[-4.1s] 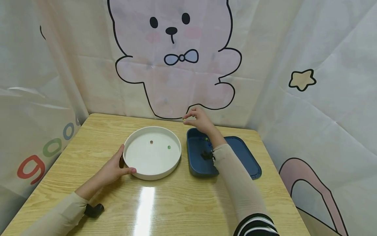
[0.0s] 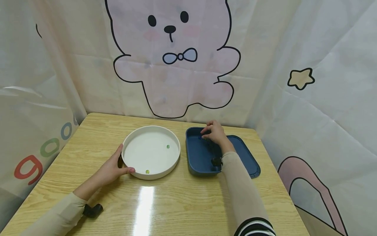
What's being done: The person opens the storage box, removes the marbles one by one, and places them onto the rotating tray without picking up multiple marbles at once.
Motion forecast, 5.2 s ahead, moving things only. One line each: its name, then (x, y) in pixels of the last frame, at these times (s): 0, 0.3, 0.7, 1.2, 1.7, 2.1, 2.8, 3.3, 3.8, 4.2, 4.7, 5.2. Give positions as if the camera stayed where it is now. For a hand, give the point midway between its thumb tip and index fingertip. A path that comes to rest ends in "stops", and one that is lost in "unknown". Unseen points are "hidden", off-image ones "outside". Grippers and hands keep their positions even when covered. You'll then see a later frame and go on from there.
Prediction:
gray glass marble: hidden hidden hidden hidden (205, 137) (203, 129) (191, 123) (180, 123) (167, 124) (157, 127) (153, 132) (153, 142)
right hand: (204, 135) (205, 137) (205, 138) (206, 139) (206, 137) (205, 130) (193, 124) (181, 124) (168, 125) (158, 128) (154, 133) (155, 131)

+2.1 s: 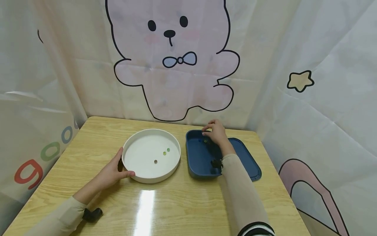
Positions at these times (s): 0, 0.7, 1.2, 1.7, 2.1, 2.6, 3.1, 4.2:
gray glass marble: (203, 131) (190, 126) (180, 126) (167, 127) (157, 130) (153, 135) (153, 145) (153, 145)
right hand: (205, 132) (193, 127) (181, 126) (168, 128) (158, 131) (154, 136) (156, 134) (196, 129)

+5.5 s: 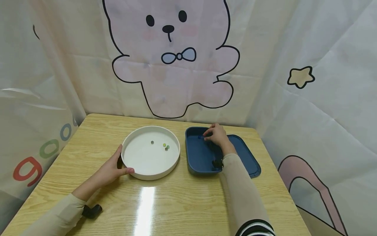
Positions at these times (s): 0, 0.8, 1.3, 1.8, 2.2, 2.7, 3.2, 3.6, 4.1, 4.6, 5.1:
yellow-green glass marble: (206, 138) (206, 138) (205, 138) (205, 137) (203, 128) (192, 125) (175, 130) (164, 136) (158, 139) (156, 149) (156, 149)
right hand: (207, 138) (208, 139) (208, 140) (208, 137) (206, 129) (194, 127) (177, 130) (166, 138) (160, 141) (163, 137) (180, 130)

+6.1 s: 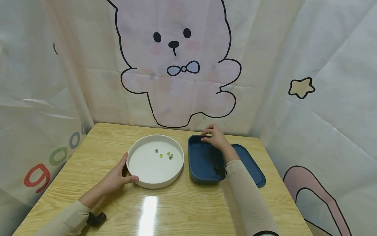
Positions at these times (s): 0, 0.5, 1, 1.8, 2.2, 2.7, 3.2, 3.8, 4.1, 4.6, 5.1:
blue glass marble: (203, 146) (203, 146) (203, 146) (202, 145) (204, 146) (203, 142) (201, 136) (189, 135) (181, 134) (167, 137) (158, 141)
right hand: (204, 138) (206, 142) (205, 143) (204, 146) (205, 147) (205, 142) (205, 137) (193, 135) (185, 135) (171, 137) (163, 141)

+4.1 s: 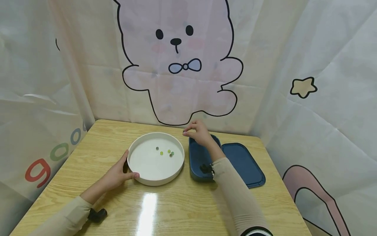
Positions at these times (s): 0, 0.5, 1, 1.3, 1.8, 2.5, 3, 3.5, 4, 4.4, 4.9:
blue glass marble: (183, 132) (170, 134) (161, 138) (148, 155) stops
right hand: (186, 133) (172, 135) (164, 139) (162, 141) (172, 136) (196, 136) (206, 138) (213, 141) (217, 143) (217, 151) (217, 153)

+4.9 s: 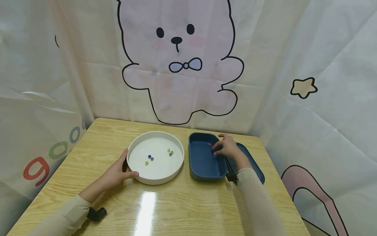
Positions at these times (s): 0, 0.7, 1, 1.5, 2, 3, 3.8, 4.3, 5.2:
reddish-brown glass marble: (213, 149) (213, 153) (213, 154) (212, 151) (214, 143) (186, 134) (163, 138) (155, 156) (155, 156)
right hand: (216, 152) (215, 155) (216, 156) (215, 153) (217, 144) (189, 135) (166, 140) (175, 135) (210, 137)

